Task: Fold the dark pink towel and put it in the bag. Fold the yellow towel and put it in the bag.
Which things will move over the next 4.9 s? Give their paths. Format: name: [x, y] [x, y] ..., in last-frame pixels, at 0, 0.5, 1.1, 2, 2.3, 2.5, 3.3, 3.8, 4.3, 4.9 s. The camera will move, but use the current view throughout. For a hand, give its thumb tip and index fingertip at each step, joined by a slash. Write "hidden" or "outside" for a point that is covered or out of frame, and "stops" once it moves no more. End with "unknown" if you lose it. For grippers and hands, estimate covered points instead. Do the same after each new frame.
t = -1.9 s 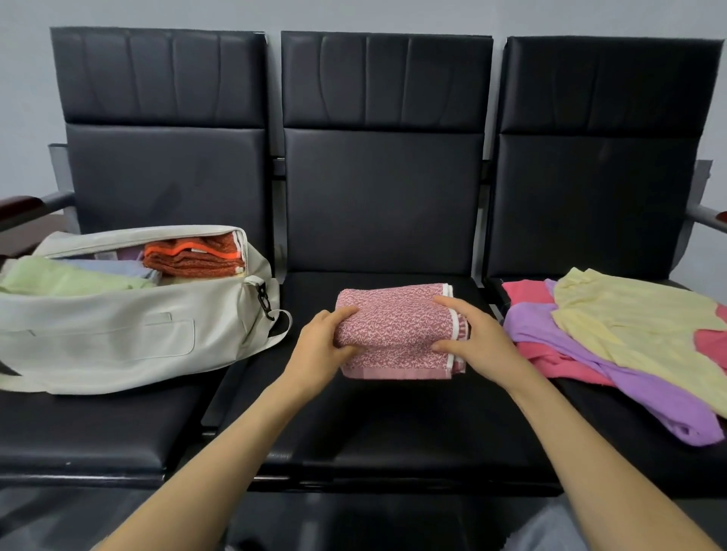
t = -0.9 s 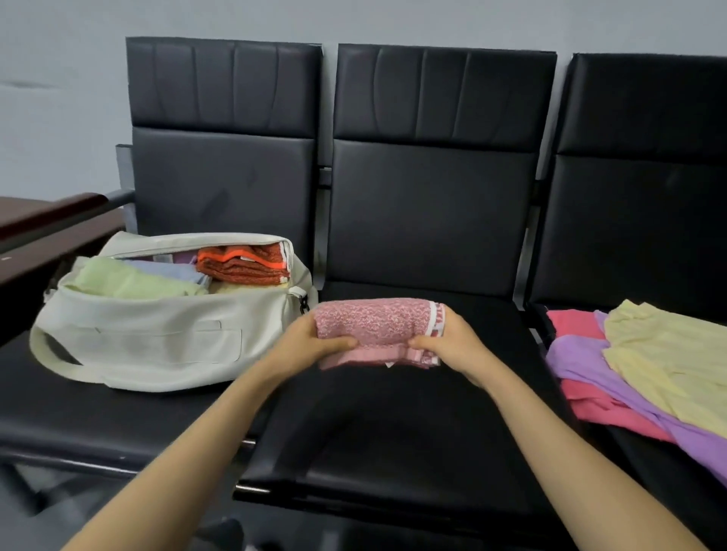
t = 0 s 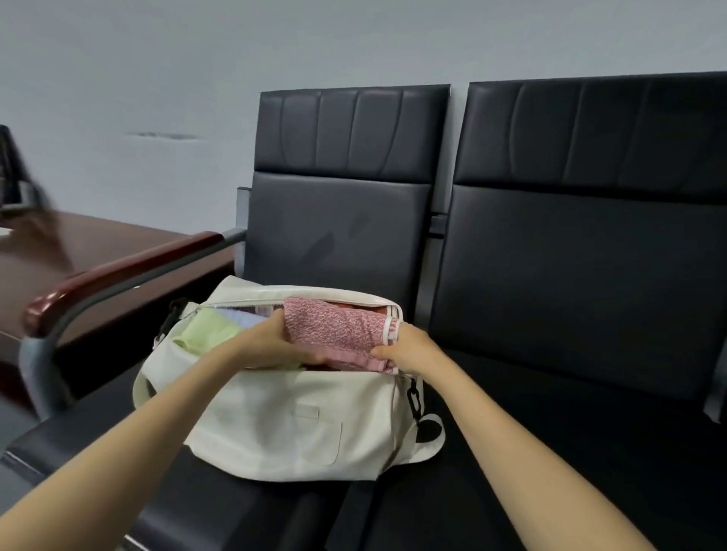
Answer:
left hand: [322, 358]/[295, 315] [281, 341]/[273, 325] [315, 349]/[308, 304] [355, 335]/[353, 332] [532, 375]/[505, 349] outside/[680, 418] outside outside [456, 471]/[448, 448] outside/[512, 503]
right hand: [369, 352]/[377, 338] [373, 351]/[380, 343] [377, 354]/[388, 343] [427, 370]/[389, 350] [651, 432]/[629, 399] outside outside outside outside outside

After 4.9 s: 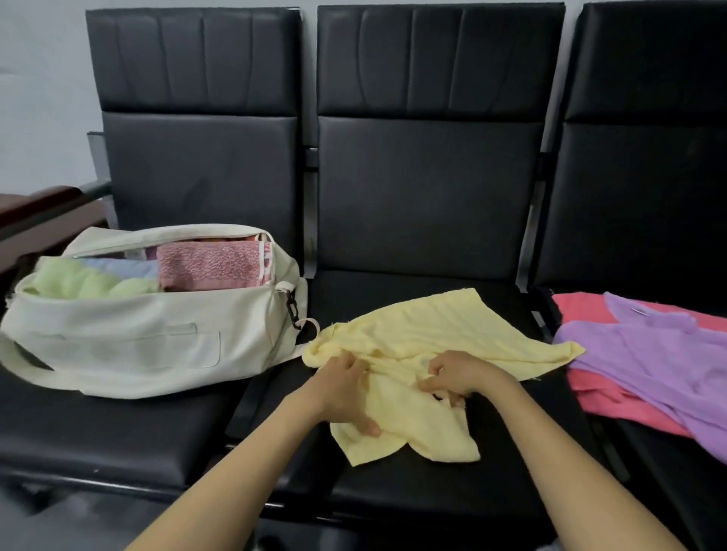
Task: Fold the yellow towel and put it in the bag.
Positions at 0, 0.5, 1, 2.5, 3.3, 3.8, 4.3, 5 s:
yellow towel: [415, 358] [419, 355] [422, 357] [479, 472] [492, 320] [437, 441] [432, 413] [423, 405]
left hand: [381, 429]/[368, 365] [358, 374]/[362, 363] [352, 376]/[345, 384] [263, 228]/[277, 238] [284, 232]/[293, 254] [325, 374]/[314, 393] [341, 372]/[334, 381] [313, 367]/[311, 372]
right hand: [420, 386]/[435, 389] [437, 345]/[434, 331] [486, 360]/[483, 363] [664, 288]/[643, 302] [634, 229]/[613, 237] [548, 431]/[561, 437] [525, 411]/[545, 410] [515, 401]/[520, 403]

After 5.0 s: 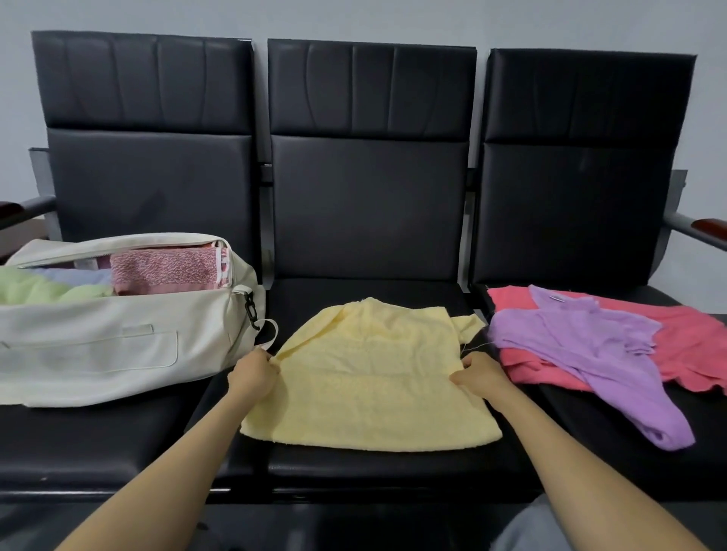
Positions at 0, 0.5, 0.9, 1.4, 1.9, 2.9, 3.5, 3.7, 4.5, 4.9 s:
yellow towel: [371, 381] [387, 379] [396, 262] [388, 280] [376, 323] [377, 276] [372, 318] [379, 300] [374, 376] [377, 391]
left hand: [272, 363]/[270, 367] [269, 345]/[296, 329] [226, 184]/[244, 132] [199, 89]/[210, 90] [216, 193]/[243, 162] [208, 126]/[211, 108] [199, 152]/[210, 141] [202, 143]/[207, 143] [273, 258]/[267, 259] [263, 339]/[265, 341]
right hand: [455, 378]/[459, 378] [489, 360]/[462, 338] [553, 194]/[547, 144] [587, 113]/[575, 91] [544, 226]/[512, 189] [571, 132]/[572, 118] [551, 144]/[531, 153] [582, 137]/[563, 158] [484, 256]/[477, 265] [489, 331]/[479, 336]

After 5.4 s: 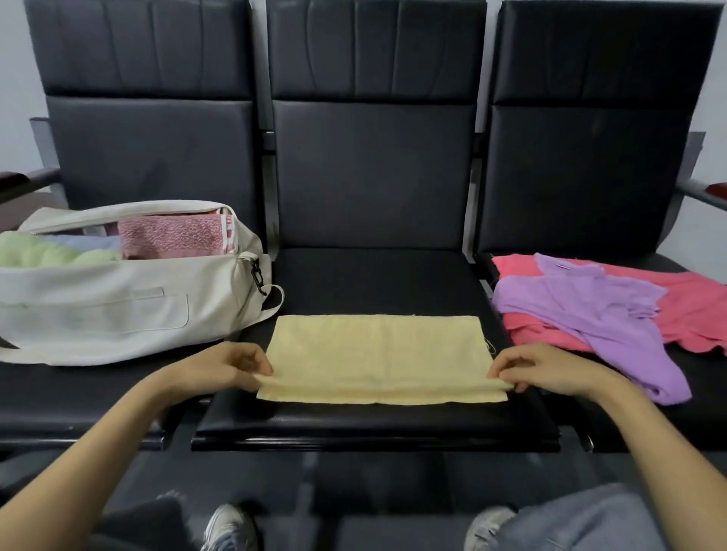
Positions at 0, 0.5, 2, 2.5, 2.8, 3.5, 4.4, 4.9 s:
yellow towel: [381, 359] [377, 362] [406, 357] [402, 353] [398, 354] [376, 315] [341, 308] [188, 227]
left hand: [264, 389]/[269, 378] [307, 360]/[274, 358] [386, 323]/[385, 315] [377, 338]/[347, 338] [381, 348]/[358, 341] [347, 318]/[343, 271] [296, 302]/[292, 283] [115, 217]/[111, 206]
right hand: [501, 376]/[490, 382] [421, 353]/[416, 331] [430, 334]/[425, 319] [425, 344]/[446, 336] [413, 344]/[438, 331] [400, 329]/[395, 281] [365, 307]/[369, 291] [219, 218]/[212, 204]

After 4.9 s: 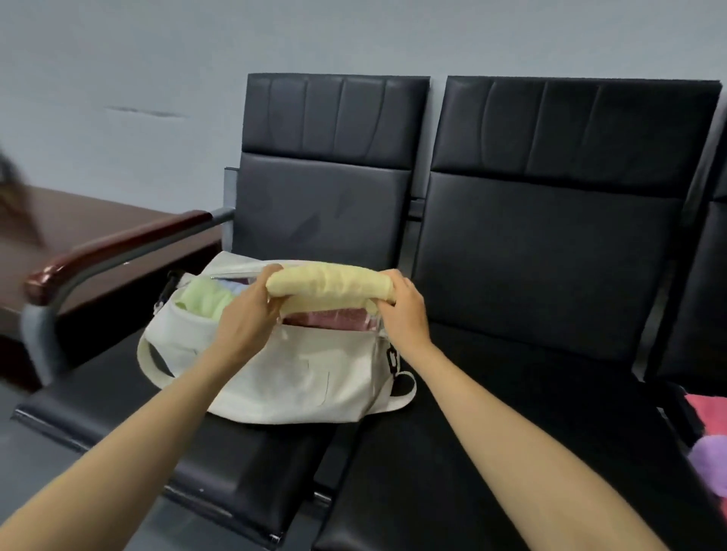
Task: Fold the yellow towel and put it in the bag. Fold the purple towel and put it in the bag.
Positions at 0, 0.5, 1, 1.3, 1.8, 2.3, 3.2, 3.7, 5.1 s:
yellow towel: [329, 285] [322, 308] [318, 306] [316, 307] [308, 323] [323, 327] [305, 320] stops
purple towel: [710, 461] [710, 461] [710, 461] [710, 461] [710, 461] [710, 461] [710, 461] [710, 461] [586, 452]
left hand: [288, 286]/[286, 274] [288, 306]/[273, 294] [289, 293]/[277, 289] [287, 298]/[281, 293] [282, 329]/[258, 318] [314, 333]/[301, 328] [504, 376]/[490, 353] outside [478, 375]/[492, 379]
right hand: [376, 299]/[372, 283] [359, 330]/[357, 302] [342, 335]/[345, 311] [343, 331]/[343, 317] [329, 322]/[362, 322] [345, 327]/[346, 336] [573, 402]/[563, 383] outside [635, 438]/[621, 433]

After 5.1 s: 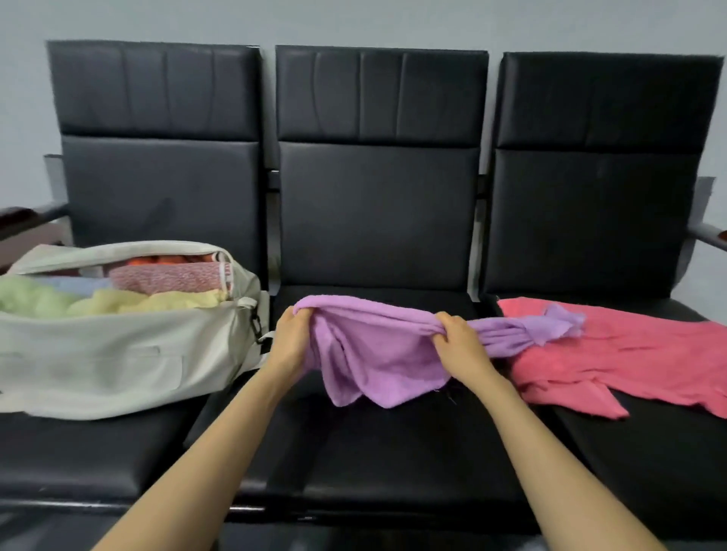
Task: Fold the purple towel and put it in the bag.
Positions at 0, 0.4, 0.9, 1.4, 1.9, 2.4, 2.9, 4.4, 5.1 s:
purple towel: [392, 347] [330, 385] [342, 381] [378, 376] [346, 328] [347, 346] [352, 357] [384, 355] [394, 348]
left hand: [314, 310]/[327, 311] [299, 382]/[284, 343] [363, 397]/[351, 356] [342, 347]/[336, 338] [312, 387]/[303, 364] [321, 392]/[315, 360] [330, 425]/[314, 411] [283, 314]/[277, 321] [244, 221]/[235, 233]
right hand: [438, 331]/[430, 331] [389, 392]/[380, 352] [395, 366]/[405, 360] [442, 343]/[446, 340] [383, 369]/[376, 360] [384, 359]/[386, 353] [385, 412]/[388, 398] [519, 327]/[513, 326] [542, 201]/[530, 204]

